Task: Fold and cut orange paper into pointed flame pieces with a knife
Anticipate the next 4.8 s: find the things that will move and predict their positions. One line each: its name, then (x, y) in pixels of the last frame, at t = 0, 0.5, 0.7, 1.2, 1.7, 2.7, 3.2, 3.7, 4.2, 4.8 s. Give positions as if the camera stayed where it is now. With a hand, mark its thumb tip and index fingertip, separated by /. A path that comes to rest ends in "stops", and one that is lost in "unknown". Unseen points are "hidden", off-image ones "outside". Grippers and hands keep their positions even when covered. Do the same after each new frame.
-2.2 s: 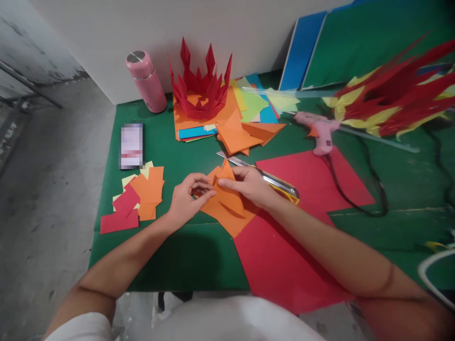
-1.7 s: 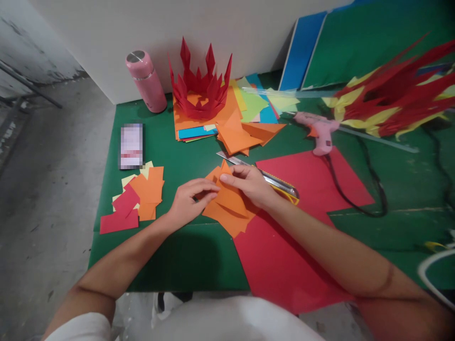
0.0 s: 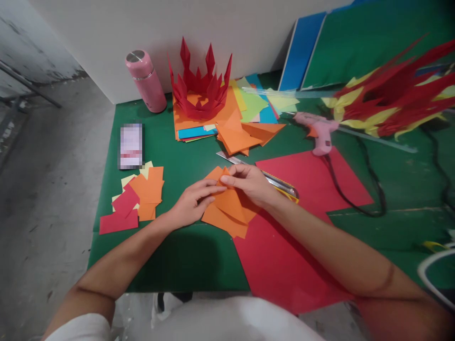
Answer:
folded orange paper piece: (226, 203) (227, 202) (227, 202) (223, 207) (223, 212) (225, 205) (226, 205) (197, 185) (204, 176) (219, 176)
left hand: (214, 195)/(229, 191) (211, 196)/(229, 186) (211, 199)/(230, 186) (215, 193)/(224, 192) (215, 197)/(227, 197) (213, 193)/(218, 175) (215, 195)/(217, 172) (184, 169)/(176, 147) (183, 165)/(171, 150) (193, 170)/(185, 163)
right hand: (220, 178)/(229, 182) (223, 170)/(229, 177) (223, 172)/(227, 176) (218, 178)/(221, 179) (222, 171)/(225, 176) (215, 182)/(220, 181) (216, 181)/(224, 184) (217, 182)/(225, 184) (225, 176)/(226, 169) (233, 178)/(237, 178)

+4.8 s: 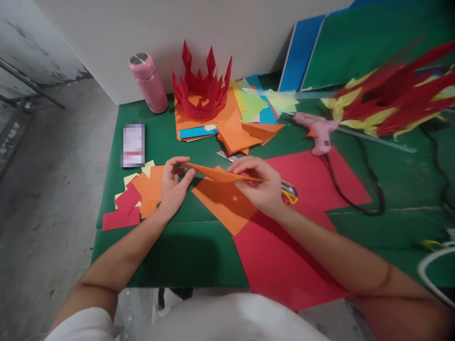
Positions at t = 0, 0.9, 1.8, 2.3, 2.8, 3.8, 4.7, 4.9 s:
folded orange paper piece: (219, 174) (211, 189) (209, 185) (210, 185) (209, 181) stops
left hand: (194, 169)/(186, 162) (206, 185)/(210, 181) (200, 180)/(205, 180) (204, 181)/(207, 181) (207, 180)/(205, 185) (206, 185)/(211, 182) stops
right hand: (233, 176)/(236, 176) (226, 200)/(218, 199) (220, 194)/(218, 197) (225, 190)/(222, 196) (216, 181)/(222, 182) (212, 179)/(223, 179) (232, 184)/(222, 185) (232, 186)/(222, 186)

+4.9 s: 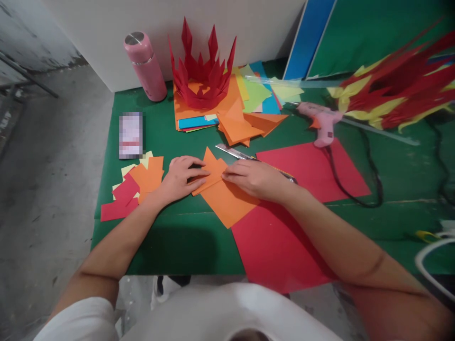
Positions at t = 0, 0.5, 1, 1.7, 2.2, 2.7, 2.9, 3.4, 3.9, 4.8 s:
yellow utility knife: (254, 159) (254, 159) (254, 159) (254, 159) (254, 159) (256, 168) (255, 165) (261, 168) (262, 166) (260, 170)
left hand: (205, 178)/(209, 175) (205, 178)/(209, 175) (205, 178)/(209, 175) (204, 177)/(208, 175) (205, 178)/(209, 175) (209, 186)/(208, 174) (211, 190)/(210, 171) (209, 187)/(211, 174) (200, 174)/(212, 173) (201, 173)/(212, 173)
right hand: (231, 177)/(221, 178) (232, 180)/(221, 180) (225, 186)/(214, 185) (206, 201)/(196, 197) (227, 184)/(223, 184) (247, 169)/(242, 160) (249, 165)/(241, 157) (246, 167)/(233, 166) (243, 171)/(230, 173) (240, 175)/(227, 176)

